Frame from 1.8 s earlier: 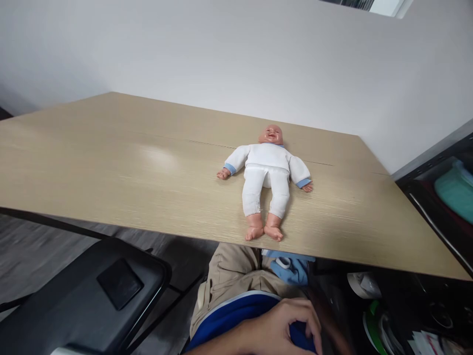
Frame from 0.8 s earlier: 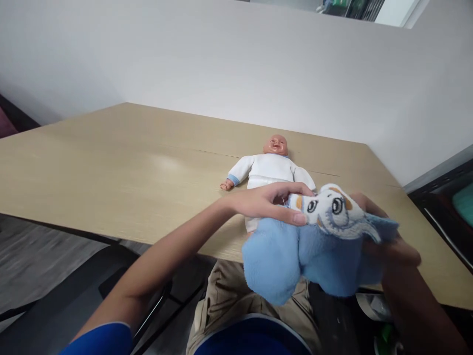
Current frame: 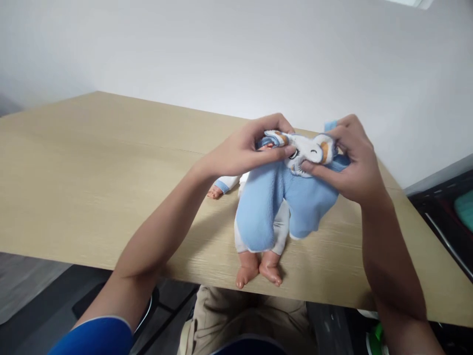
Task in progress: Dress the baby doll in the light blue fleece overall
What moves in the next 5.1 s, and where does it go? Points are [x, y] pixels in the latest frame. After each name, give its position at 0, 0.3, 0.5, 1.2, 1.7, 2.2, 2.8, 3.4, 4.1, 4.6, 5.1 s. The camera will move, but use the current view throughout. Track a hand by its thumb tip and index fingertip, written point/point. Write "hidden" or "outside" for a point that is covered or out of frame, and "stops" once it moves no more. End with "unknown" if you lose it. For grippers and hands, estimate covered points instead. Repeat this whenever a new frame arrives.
light blue fleece overall: [290, 185] [289, 177] [287, 162] [287, 163] [281, 174] [292, 172] [286, 175] [273, 222] [268, 210] [272, 241] [258, 249]
left hand: [300, 154]/[293, 148] [301, 141]/[292, 130] [303, 128]/[304, 108] [285, 143]/[287, 142] [272, 159]/[271, 158] [270, 164]/[268, 158] [275, 169]/[282, 157] [270, 235]/[267, 219] [262, 205]/[262, 195] [258, 246]/[258, 231] [245, 253]/[242, 249]
right hand: [298, 167]/[313, 153] [312, 145]/[322, 146] [325, 135]/[323, 137] [295, 164]/[290, 147] [289, 185]/[288, 180] [304, 165]/[295, 160] [292, 181]/[277, 171] [274, 228]/[271, 228] [265, 210]/[267, 209] [269, 244]/[271, 244] [256, 248]/[260, 236]

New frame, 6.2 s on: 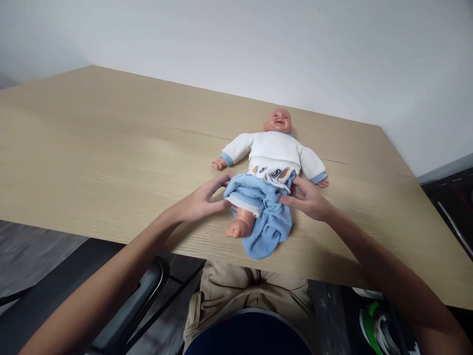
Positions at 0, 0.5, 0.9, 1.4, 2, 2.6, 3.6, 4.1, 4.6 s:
light blue fleece overall: [262, 205] [271, 209] [278, 213] [286, 214] [287, 220] [287, 216] [286, 216] [285, 225] [284, 231]
left hand: [238, 202]/[242, 187] [271, 190]/[269, 176] [288, 203]/[292, 195] [285, 216]/[292, 214] [282, 218]/[286, 215] [276, 224]/[280, 216] [281, 220]/[293, 209] [288, 218]/[295, 207] [284, 220]/[293, 205]
right hand: [276, 200]/[270, 183] [290, 200]/[279, 193] [301, 225]/[291, 222] [306, 219]/[297, 221] [309, 235]/[311, 235] unknown

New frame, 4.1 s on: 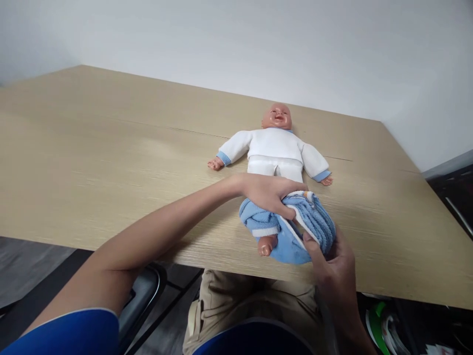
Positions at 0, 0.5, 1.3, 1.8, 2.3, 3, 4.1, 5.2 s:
light blue fleece overall: [288, 227] [287, 234] [285, 235] [290, 217] [288, 210] [274, 207] [276, 183] [271, 186]
left hand: [292, 220]/[299, 207] [287, 221]/[296, 205] [285, 227]/[298, 202] [287, 220]/[297, 200] [286, 226]/[273, 203] [247, 205]/[251, 194] [268, 153]/[262, 148] [251, 165]/[246, 168]
right hand: [303, 232]/[306, 216] [293, 238]/[297, 221] [298, 237]/[295, 224] [302, 232]/[312, 213] [309, 220]/[310, 209] [302, 193]/[299, 193] [296, 170]/[298, 168] [297, 171]/[295, 173]

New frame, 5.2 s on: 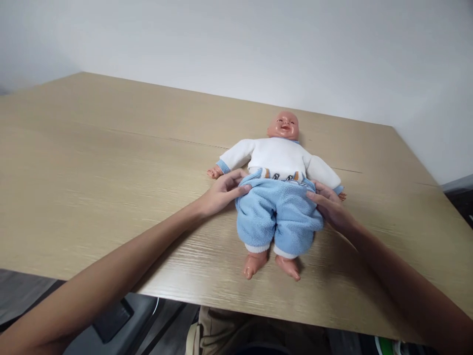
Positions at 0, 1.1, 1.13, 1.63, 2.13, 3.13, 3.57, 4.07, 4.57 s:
light blue fleece overall: [276, 207] [279, 198] [279, 198] [276, 206] [274, 206] [272, 202] [272, 205] [272, 197] [270, 201]
left hand: [254, 185]/[248, 186] [264, 165]/[254, 170] [263, 167]/[253, 172] [253, 170]/[249, 175] [247, 175]/[246, 175] [250, 163]/[248, 170] [246, 184]/[250, 176] [249, 164]/[243, 170] [245, 169]/[243, 172]
right hand: [305, 191]/[302, 191] [297, 171]/[301, 174] [298, 171]/[302, 176] [301, 176]/[295, 176] [306, 178]/[296, 175] [305, 174]/[299, 171] [303, 203]/[300, 187] [306, 177]/[298, 172] [305, 180]/[301, 179]

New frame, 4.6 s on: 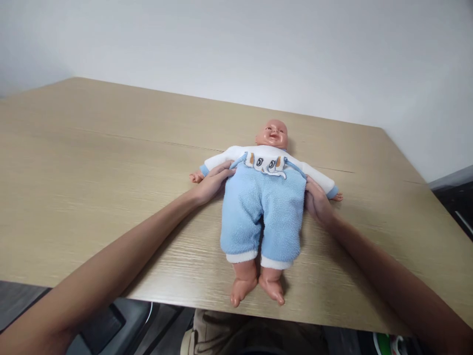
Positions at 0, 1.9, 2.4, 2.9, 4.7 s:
left hand: [238, 171]/[237, 174] [239, 164]/[236, 170] [236, 161]/[233, 162] [231, 164]/[231, 164] [238, 152]/[232, 151]
right hand: [298, 180]/[294, 180] [299, 174]/[299, 175] [273, 137]/[276, 139] [229, 166]/[224, 165] [264, 155]/[269, 150]

